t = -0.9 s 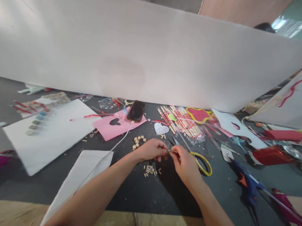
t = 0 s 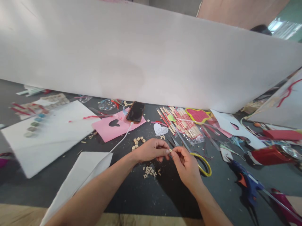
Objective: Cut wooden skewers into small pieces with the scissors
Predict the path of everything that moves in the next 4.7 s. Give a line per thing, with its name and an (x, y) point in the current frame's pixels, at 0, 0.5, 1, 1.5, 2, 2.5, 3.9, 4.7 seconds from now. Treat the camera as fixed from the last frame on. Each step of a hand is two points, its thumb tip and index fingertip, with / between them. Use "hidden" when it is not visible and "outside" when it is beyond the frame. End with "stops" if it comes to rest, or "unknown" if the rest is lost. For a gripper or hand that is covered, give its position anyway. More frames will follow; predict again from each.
red-handled scissors: (188, 162) (188, 162) (188, 162) (188, 162) (188, 162) (188, 162) (198, 161) (181, 165)
short wooden skewer piece: (170, 151) (171, 151) (171, 152) (171, 152) (171, 151) (166, 145) (163, 134) (165, 139)
left hand: (172, 151)/(171, 154) (172, 152)/(171, 155) (172, 155)/(172, 154) (170, 153)/(170, 155) (171, 152)/(170, 154) (166, 145)/(165, 148) (164, 135)/(165, 139) (168, 140)/(168, 145)
right hand: (173, 153)/(172, 154) (175, 152)/(173, 157) (174, 151)/(173, 155) (173, 151)/(172, 155) (173, 151)/(172, 155) (171, 153)/(169, 155) (187, 164)/(194, 146) (176, 167)/(179, 149)

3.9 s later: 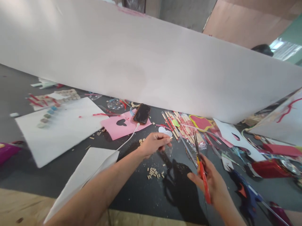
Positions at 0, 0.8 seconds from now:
red-handled scissors: (201, 167) (185, 170)
left hand: (172, 139)/(171, 143) (175, 144)/(173, 149)
right hand: (190, 169)/(198, 152) (180, 171)/(183, 154)

